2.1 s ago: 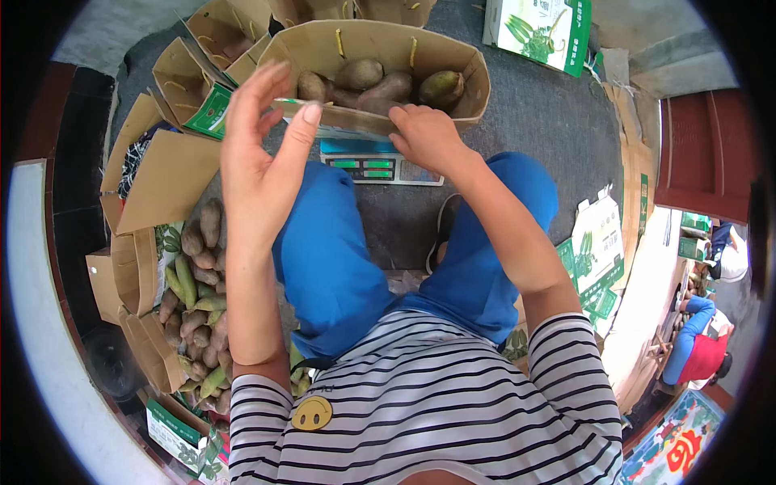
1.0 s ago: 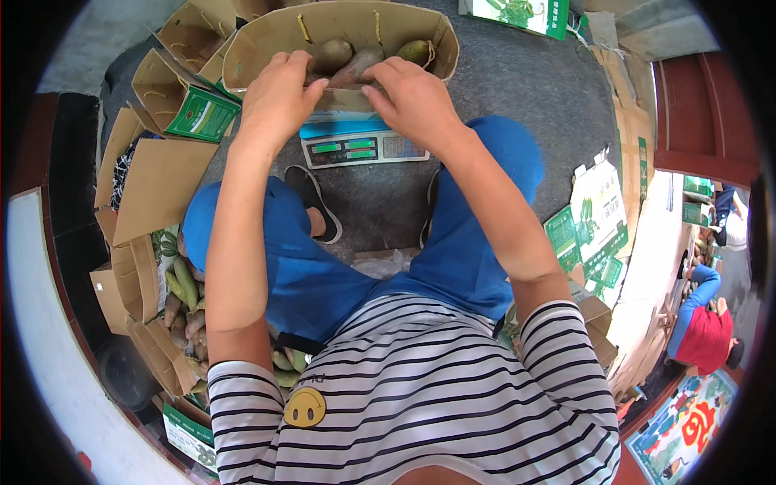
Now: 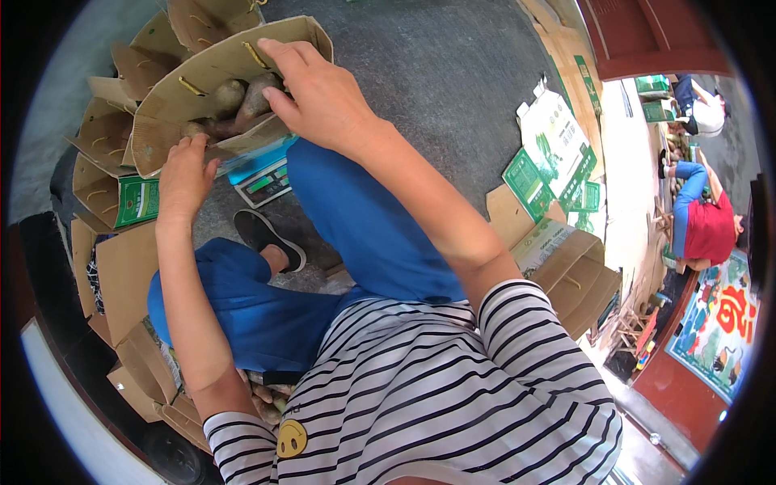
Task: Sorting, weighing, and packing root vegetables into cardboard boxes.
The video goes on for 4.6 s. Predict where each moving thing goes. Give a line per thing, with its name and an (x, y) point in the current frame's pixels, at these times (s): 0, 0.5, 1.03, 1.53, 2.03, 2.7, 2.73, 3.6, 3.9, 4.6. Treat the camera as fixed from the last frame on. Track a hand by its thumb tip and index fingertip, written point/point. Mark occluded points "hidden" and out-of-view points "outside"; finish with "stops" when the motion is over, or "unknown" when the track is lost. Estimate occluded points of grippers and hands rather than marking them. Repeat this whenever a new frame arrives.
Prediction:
open cardboard box of root vegetables: (230, 103) (212, 107) (227, 99) (427, 100) (545, 227) stops
green and white cardboard box with yellow handles: (216, 21) (216, 21) (216, 21) (216, 21) (216, 21) (216, 21) (216, 21) (233, 22) outside (236, 95)
left hand: (211, 163)/(203, 138) (216, 159)/(211, 147) (229, 152)/(225, 142) (376, 126)/(379, 124) (506, 169)/(511, 158) (260, 152)/(250, 136) (260, 154)/(249, 138) (281, 173)/(267, 162) (294, 161)/(279, 149) (278, 84)/(269, 63)
right hand: (270, 91)/(270, 50) (263, 50)/(260, 35) (239, 70)/(246, 53) (479, 101)/(493, 108) (561, 242)/(562, 257) (458, 96)/(457, 87) (438, 83)/(438, 76) outside outside (294, 34)/(276, 27)

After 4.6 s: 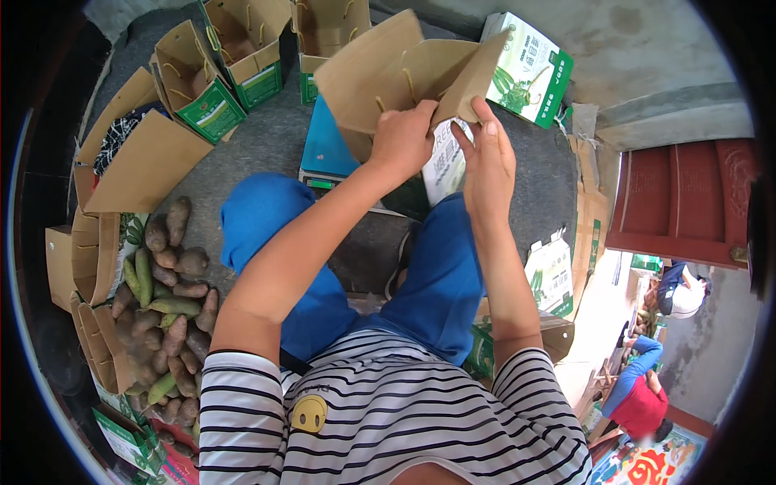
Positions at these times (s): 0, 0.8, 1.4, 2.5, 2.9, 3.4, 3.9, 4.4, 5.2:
green and white cardboard box with yellow handles: (406, 115) (407, 113) (387, 112) (352, 118) stops
plump brown radish with pink tip: hidden hidden hidden (174, 339) (174, 339) (172, 338) (173, 333) (185, 331) (244, 277)
left hand: (430, 131)/(433, 111) (307, 131)/(322, 113) (320, 52)/(313, 43) (211, 333)/(203, 330) (187, 317)/(177, 317) (194, 322)/(186, 319) (209, 333)/(192, 311) (176, 328)/(168, 335) (201, 298)/(201, 310)
right hand: (491, 122)/(474, 101) (436, 144)/(434, 134) (412, 143)/(409, 134) (298, 230)/(286, 214) (290, 233)/(274, 219) (287, 237)/(269, 222) unknown

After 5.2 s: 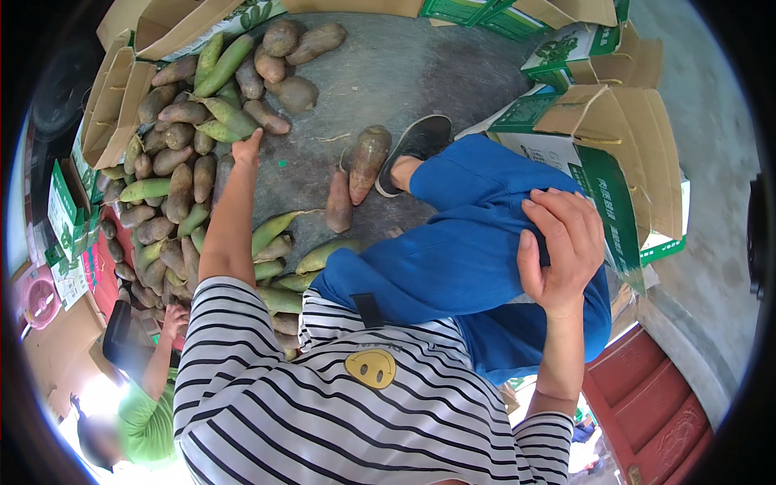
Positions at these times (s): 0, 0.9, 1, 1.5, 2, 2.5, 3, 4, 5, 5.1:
green and white cardboard box with yellow handles: (597, 164) (612, 176) (606, 175) (596, 182) (598, 168) (598, 164) (598, 179) (596, 173) (604, 187) (605, 188)
small reddish-brown radish: (338, 200) (338, 200) (338, 200) (338, 200) (338, 200) (338, 200) (338, 200) (338, 200) (594, 88) (667, 180)
long green radish: (230, 118) (576, 100) (636, 161) hidden hidden hidden hidden hidden hidden hidden
green radish with thin root tail: (272, 229) (272, 229) (272, 229) (272, 229) (272, 229) (276, 229) (289, 167) hidden hidden hidden
left hand: (260, 129)/(247, 139) (476, 126)/(478, 79) (556, 149)/(572, 94) (543, 120)/(545, 85) (269, 223)/(261, 208) (270, 246)/(260, 222) (290, 165)/(275, 149) (324, 188)/(298, 176) (568, 126)/(559, 71) (658, 191)/(676, 128)
right hand: (527, 234)/(532, 208) (616, 231)/(632, 214) (609, 233)/(620, 220) (609, 236)/(616, 230) (620, 232)/(625, 226) (623, 231)/(625, 229) (610, 233)/(616, 230) (613, 236)/(618, 231) (608, 237)/(614, 236) (605, 236)/(613, 234)

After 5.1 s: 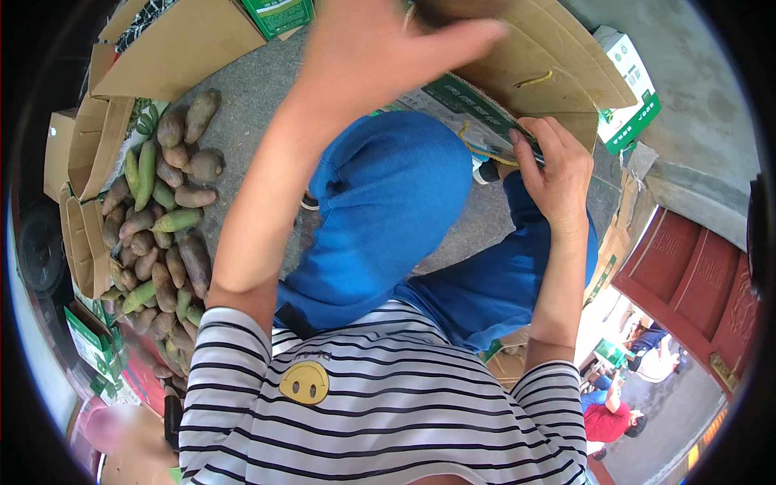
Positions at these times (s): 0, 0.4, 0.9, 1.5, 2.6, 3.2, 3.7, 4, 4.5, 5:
green and white cardboard box with yellow handles: (503, 85) (476, 86) (472, 71) (482, 67) (482, 63) (479, 62) stops
long dark purple radish: (195, 264) (195, 264) (195, 264) (199, 258) (215, 269) (236, 241) (259, 235) (259, 235) (266, 236) (241, 209)
left hand: (478, 34)/outside (324, 117)/(313, 96) (216, 252)/(198, 249) (199, 243)/(179, 240) (231, 269)/(217, 238) (255, 236)/(231, 207) (238, 274)/(221, 277) (260, 278)/(237, 276) (261, 270)/(242, 267) (206, 226)/(196, 224)
right hand: (518, 136)/(525, 129) (530, 137)/(533, 127) (540, 127)/(544, 117) (552, 131)/(560, 114) (553, 129)/(564, 116) (556, 128)/(561, 119) (550, 128)/(558, 115) stops

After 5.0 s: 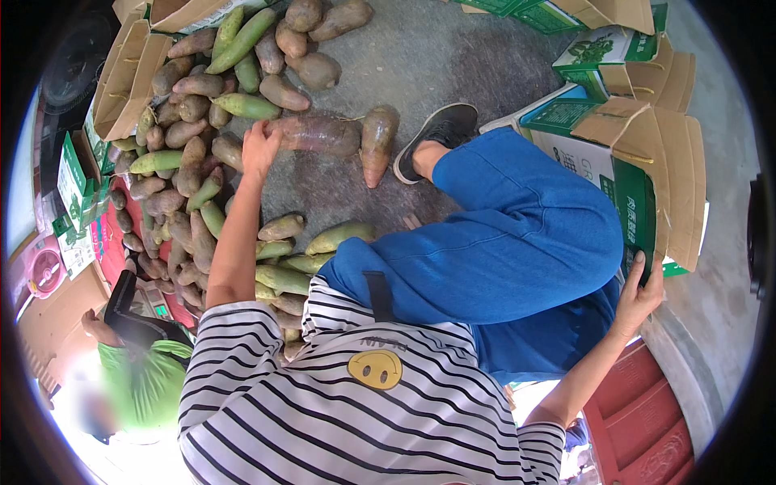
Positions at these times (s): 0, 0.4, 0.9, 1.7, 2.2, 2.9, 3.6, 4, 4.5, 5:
green and white cardboard box with yellow handles: (622, 170) (622, 168) (623, 168) (625, 162) (634, 188) (630, 187) (625, 168) (629, 184) (646, 207) (642, 205)
long dark purple radish: (313, 133) (333, 112) (368, 76) stops
small greenish-brown radish: (281, 228) (281, 228) (281, 228) (279, 228) (468, 106) hidden hidden hidden hidden hidden
thick green radish: (339, 238) (339, 238) (339, 238) (339, 238) (339, 238) (339, 238) (344, 231) (325, 205) (590, 94) (632, 214)
left hand: (271, 132)/(259, 124) (320, 86)/(307, 69) (319, 181)/(309, 164) (287, 236)/(286, 215) (381, 104)/(357, 70) (326, 213)/(321, 200) (325, 249)/(321, 223) (307, 225)/(299, 203) (543, 118)/(575, 58) (411, 140)/(418, 106)
right hand: (641, 254)/(648, 248) (641, 255)/(648, 248) (640, 254)/(646, 251) (646, 251)/(654, 246) (631, 252)/(636, 251) (639, 256)/(645, 252) (644, 251)/(651, 246) (638, 252)/(643, 247) (623, 252)/(628, 254) (623, 248)/(629, 247)

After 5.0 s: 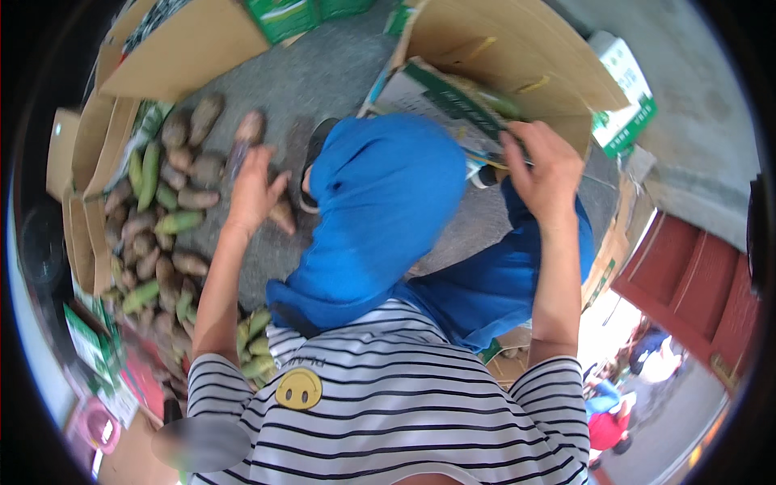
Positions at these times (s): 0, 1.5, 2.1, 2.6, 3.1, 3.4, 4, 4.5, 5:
green and white cardboard box with yellow handles: (495, 82) (484, 74) (493, 74) (477, 72) (477, 76) (475, 77) (480, 67) stops
tapered pale green radish: hidden (245, 164) (488, 91) hidden hidden hidden hidden hidden hidden
slender green radish: hidden hidden hidden hidden (284, 318) (284, 318) (284, 318) (275, 314) (258, 276)
left hand: (282, 178)/(270, 150) (263, 200)/(238, 176) (286, 151)/(278, 137) (307, 327)/(302, 314) (305, 338)/(301, 328) (302, 337)/(299, 330) (309, 336)/(307, 330) (283, 320)/(267, 305) (267, 275)/(241, 267)
right hand: (509, 138)/(514, 132) (517, 138)/(521, 131) (508, 138)/(513, 133) (524, 135)/(527, 128) (528, 131)/(532, 121) (534, 125)/(543, 123) (540, 121)/(552, 121) (543, 121)/(556, 122) (538, 123)/(551, 113)

